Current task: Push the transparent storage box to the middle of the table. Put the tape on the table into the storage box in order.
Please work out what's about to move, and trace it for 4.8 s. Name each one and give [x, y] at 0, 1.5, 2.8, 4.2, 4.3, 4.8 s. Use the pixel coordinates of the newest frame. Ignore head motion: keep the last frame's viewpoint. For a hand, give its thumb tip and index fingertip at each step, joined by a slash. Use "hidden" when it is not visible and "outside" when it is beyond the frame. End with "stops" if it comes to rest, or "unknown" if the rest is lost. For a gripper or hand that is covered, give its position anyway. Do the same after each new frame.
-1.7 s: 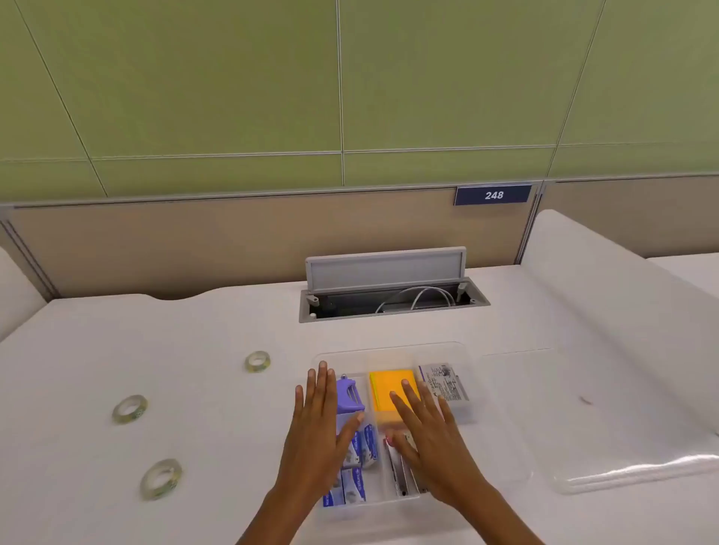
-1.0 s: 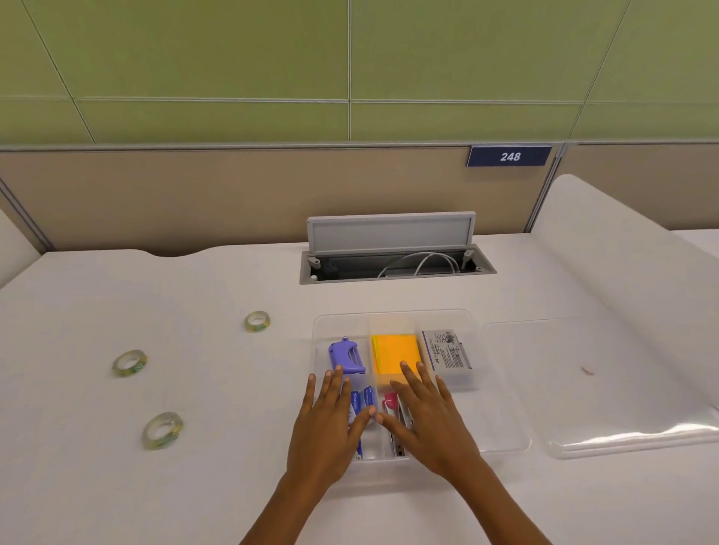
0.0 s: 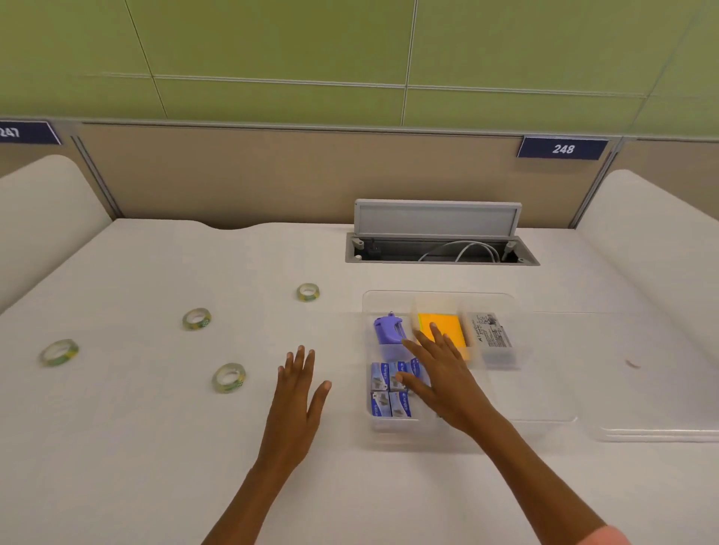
clear tape roll: [229, 378] [272, 392] [496, 372] [493, 379] stops
left hand: [325, 381]/[305, 345] [235, 396]/[220, 377] [370, 386]/[358, 357] [300, 372]/[286, 351] [294, 366]/[277, 349] [291, 366]/[274, 350]
right hand: [398, 373]/[397, 334] [264, 402]/[275, 389] [485, 383]/[495, 362] [419, 340]/[409, 331] [389, 333]/[379, 327] [323, 322]/[319, 299]

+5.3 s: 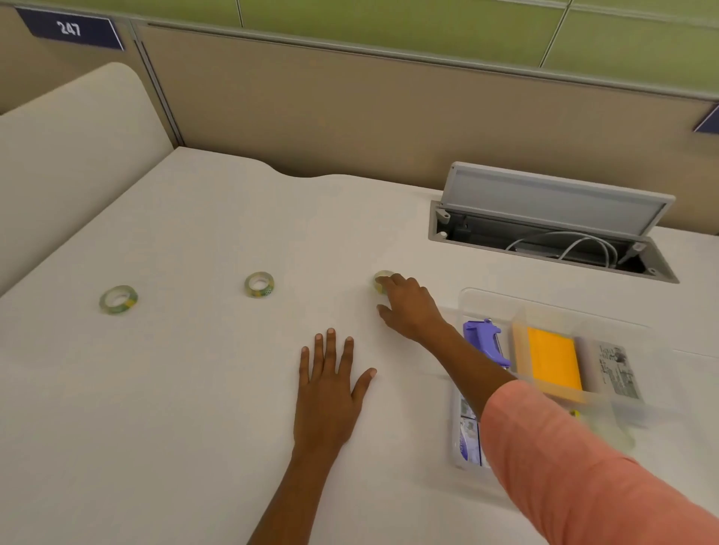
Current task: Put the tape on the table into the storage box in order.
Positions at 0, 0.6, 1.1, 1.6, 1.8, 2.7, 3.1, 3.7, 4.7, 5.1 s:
clear tape roll: [383, 281] [423, 315] [664, 426] [629, 469] [624, 470] [625, 469] [622, 477] stops
left hand: [370, 368]/[345, 336] [375, 374]/[346, 339] [529, 422]/[476, 350] [512, 411]/[472, 355] [513, 410]/[475, 356] [508, 406]/[474, 355] [498, 400]/[470, 352] [360, 387]/[337, 347] [249, 368]/[226, 340] [248, 367]/[224, 339]
right hand: [382, 304]/[383, 278] [416, 331]/[428, 291] [655, 454]/[673, 417] [620, 495]/[634, 463] [618, 497]/[630, 462] [624, 493]/[634, 464] [633, 462]/[645, 448] [488, 396]/[488, 372] [270, 324]/[271, 291] [257, 325]/[260, 296]

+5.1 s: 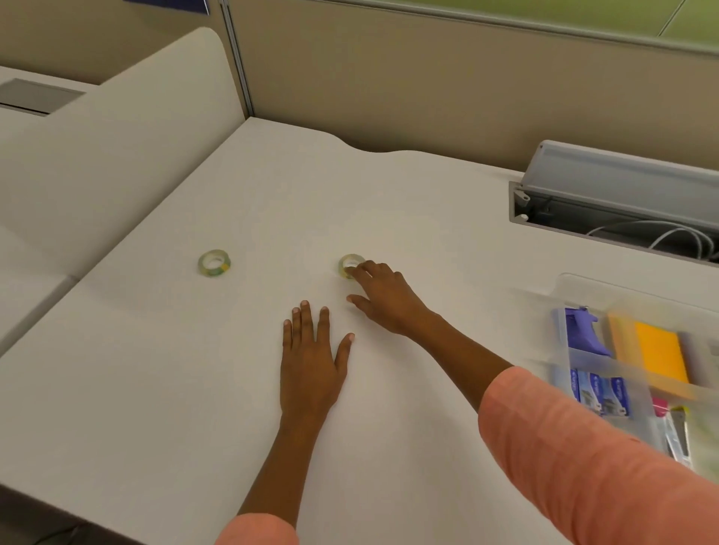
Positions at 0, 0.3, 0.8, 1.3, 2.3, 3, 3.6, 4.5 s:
green-yellow tape roll: [352, 265] [375, 305] [379, 323] [425, 355] outside outside outside hidden
left hand: [347, 335]/[320, 308] [349, 336]/[320, 308] [361, 344]/[330, 322] [396, 360]/[355, 337] [651, 416]/[613, 354] [650, 419]/[615, 360] [650, 420]/[614, 361] [680, 435]/[601, 353]
right hand: [352, 296]/[352, 268] [372, 320]/[370, 284] [396, 348]/[382, 309] [439, 374]/[438, 359] outside outside outside outside

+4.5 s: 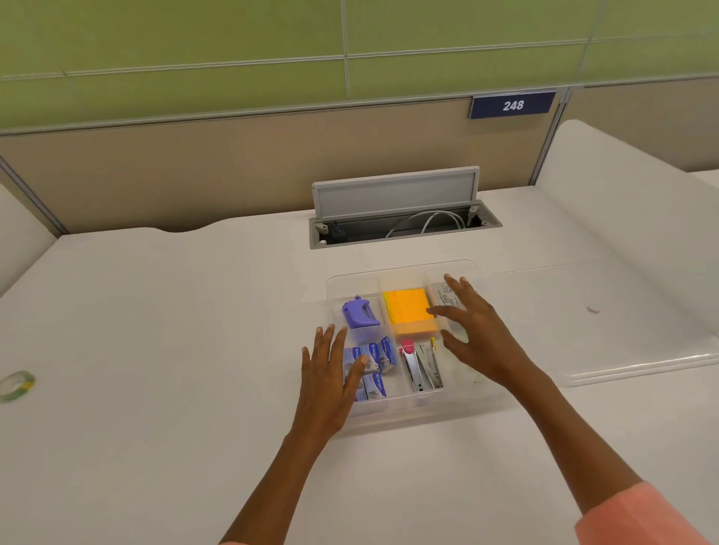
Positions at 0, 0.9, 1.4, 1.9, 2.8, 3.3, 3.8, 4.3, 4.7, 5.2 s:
green-yellow tape roll: [16, 385] [16, 385] [16, 385] [29, 386] [200, 399] [353, 328] [497, 350] [496, 362] [498, 368] [498, 368]
left hand: [362, 359]/[340, 324] [67, 442]/[31, 435] [44, 440]/[14, 438] [47, 441]/[15, 438] [116, 432]/[92, 415] [273, 354]/[260, 327] [399, 333]/[381, 302] [473, 345]/[475, 338] [489, 354]/[481, 352] [484, 352]/[478, 360]
right hand: [439, 332]/[426, 308] [146, 400]/[121, 380] [60, 416]/[30, 390] [46, 415]/[18, 391] [184, 421]/[176, 380] [352, 348]/[354, 312] [482, 364]/[493, 337] [482, 370]/[495, 347] [497, 341]/[490, 332] [489, 349]/[483, 355]

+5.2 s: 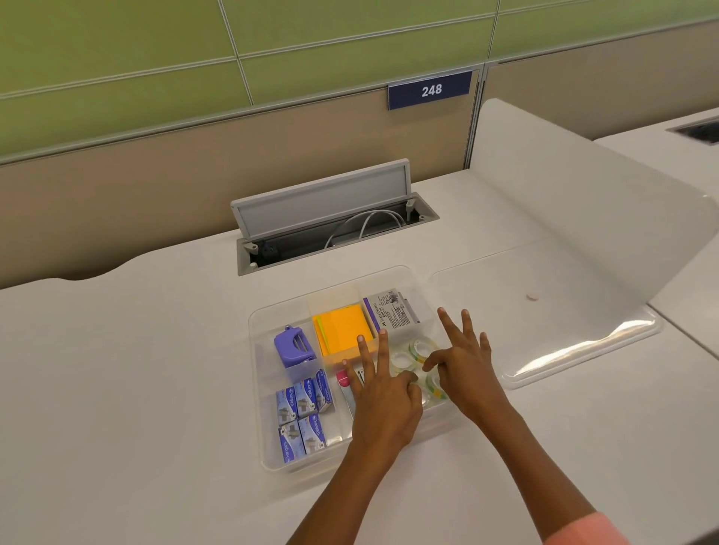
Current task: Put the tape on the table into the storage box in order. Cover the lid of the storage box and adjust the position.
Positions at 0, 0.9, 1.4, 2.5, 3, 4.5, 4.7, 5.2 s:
clear plastic lid: [539, 309] [539, 309] [539, 309] [528, 304] [417, 143] [363, 348] stops
left hand: [420, 375]/[419, 379] [419, 375]/[418, 371] [416, 375]/[414, 362] [404, 367]/[385, 326] [305, 343]/[290, 315] [268, 410]/[248, 380] [278, 443]/[253, 386] [275, 432]/[252, 385]
right hand: [430, 365]/[424, 372] [437, 364]/[424, 368] [435, 362]/[420, 362] [525, 329]/[517, 321] [485, 213]/[501, 222] [467, 381]/[468, 372] [467, 389]/[467, 389] [461, 396]/[469, 383]

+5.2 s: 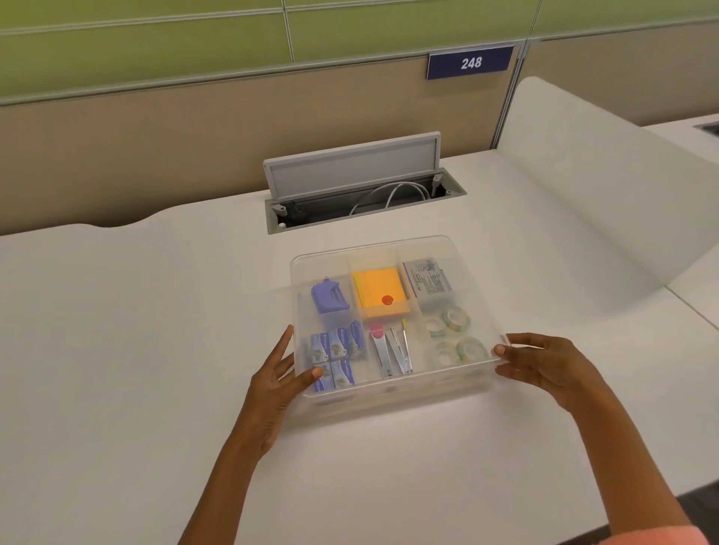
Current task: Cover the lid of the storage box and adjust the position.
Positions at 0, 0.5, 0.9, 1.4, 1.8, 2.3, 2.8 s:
left hand: [322, 368]/[296, 327] [329, 283]/[308, 257] [347, 269]/[316, 245] [350, 277]/[316, 248] [349, 275]/[313, 256] [360, 317]/[324, 289] [363, 320]/[324, 289]
right hand: [495, 349]/[498, 342] [435, 283]/[444, 242] [418, 261]/[432, 230] [410, 257]/[427, 230] [418, 287]/[432, 256] [425, 308]/[435, 272] [426, 309]/[435, 272]

